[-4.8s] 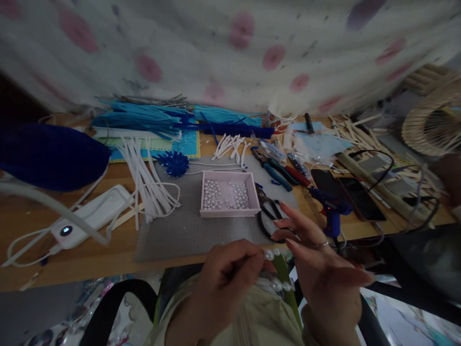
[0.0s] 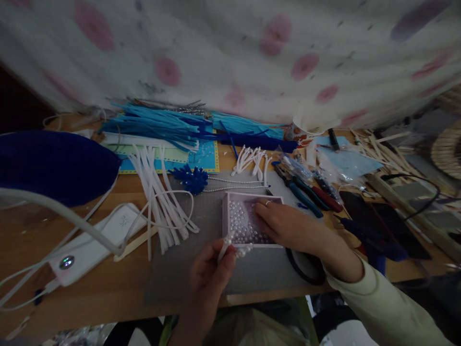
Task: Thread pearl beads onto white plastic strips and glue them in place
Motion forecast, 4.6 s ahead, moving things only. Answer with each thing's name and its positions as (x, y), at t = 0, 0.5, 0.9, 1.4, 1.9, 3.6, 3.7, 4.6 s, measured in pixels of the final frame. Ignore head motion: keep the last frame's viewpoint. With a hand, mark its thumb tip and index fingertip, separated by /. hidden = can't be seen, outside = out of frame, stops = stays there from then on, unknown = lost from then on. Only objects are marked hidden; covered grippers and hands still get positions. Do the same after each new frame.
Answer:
white strip with pearl beads: (230, 246) (239, 239) (246, 241) (247, 246) (249, 247) (244, 239) (245, 240) (252, 244)
left hand: (232, 250)/(232, 251) (242, 240)/(240, 245) (252, 240)/(250, 252) (256, 247)/(247, 261) (254, 251)/(247, 264) (247, 240)/(246, 254) (248, 241)/(248, 254) (259, 244)/(257, 257)
right hand: (259, 219)/(258, 221) (261, 216)/(262, 219) (273, 240)/(272, 236) (275, 243)/(271, 246) (288, 243)/(274, 245) unknown

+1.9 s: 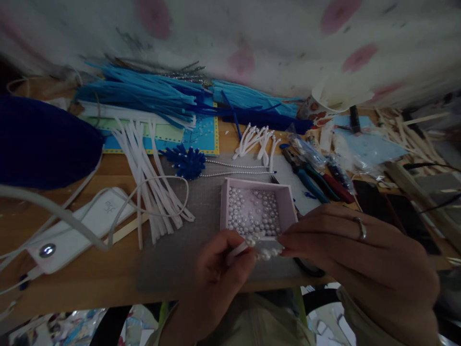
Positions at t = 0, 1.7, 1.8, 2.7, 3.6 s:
white strip with pearl beads: (249, 248) (244, 236) (245, 237) (253, 243) (253, 245)
left hand: (255, 251)/(246, 264) (247, 239)/(246, 252) (249, 241)/(247, 251) (263, 247)/(259, 257) (264, 247)/(257, 258)

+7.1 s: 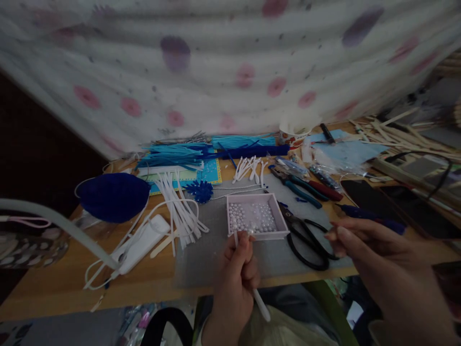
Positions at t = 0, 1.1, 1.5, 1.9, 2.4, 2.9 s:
white strip with pearl beads: (242, 245) (266, 243) (304, 253) (306, 255) (316, 265) (273, 230)
left hand: (253, 234)/(248, 246) (281, 240)/(273, 252) (326, 264)/(312, 265) (299, 268)/(304, 256) (303, 277)/(313, 263) (293, 235)/(284, 241)
right hand: (328, 228)/(331, 222) (349, 237)/(335, 241) (373, 225)/(355, 266) (412, 233)/(382, 253) (375, 263)/(373, 264) (344, 250)/(339, 279)

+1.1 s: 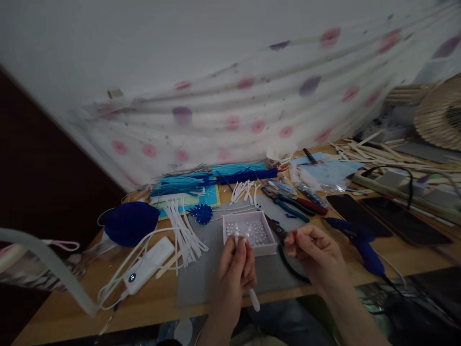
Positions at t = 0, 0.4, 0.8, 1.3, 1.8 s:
white strip with pearl beads: (241, 242) (263, 245) (270, 250) (278, 257) (243, 230)
left hand: (247, 236)/(249, 252) (273, 248)/(273, 255) (266, 261)/(268, 249) (269, 267)/(276, 255) (252, 230)/(256, 241)
right hand: (296, 231)/(295, 239) (310, 221)/(315, 260) (331, 223)/(324, 243) (303, 244)/(291, 240) (299, 245)/(302, 271)

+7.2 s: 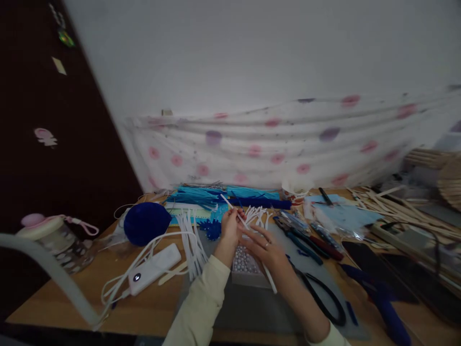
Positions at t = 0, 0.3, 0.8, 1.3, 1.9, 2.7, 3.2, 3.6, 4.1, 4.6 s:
plain white strip: (249, 231) (263, 254) (276, 236) (271, 237) (258, 237) (262, 249) (260, 246) (260, 250) (262, 248) (261, 245)
right hand: (249, 244)/(238, 241) (288, 229)/(271, 237) (277, 237)/(275, 255) (271, 239)/(272, 258) (278, 241)/(262, 244) (273, 244)/(259, 269) (271, 254)/(269, 280) (267, 260)/(267, 283) (270, 266)/(267, 292) (266, 266)/(260, 289)

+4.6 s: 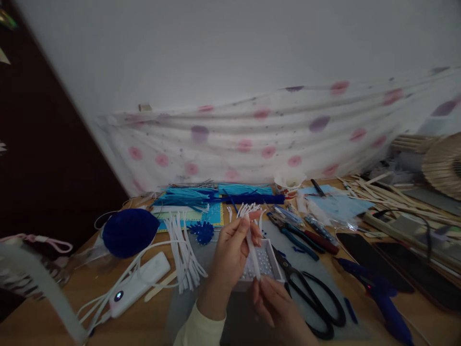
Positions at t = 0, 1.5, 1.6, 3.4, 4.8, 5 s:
plain white strip: (253, 254) (255, 268) (253, 258) (256, 268) (214, 287) (213, 287)
left hand: (253, 217)/(259, 220) (253, 220)/(257, 229) (253, 221)/(258, 230) (259, 249)/(259, 248) (217, 260)/(217, 267) (217, 259)/(219, 269)

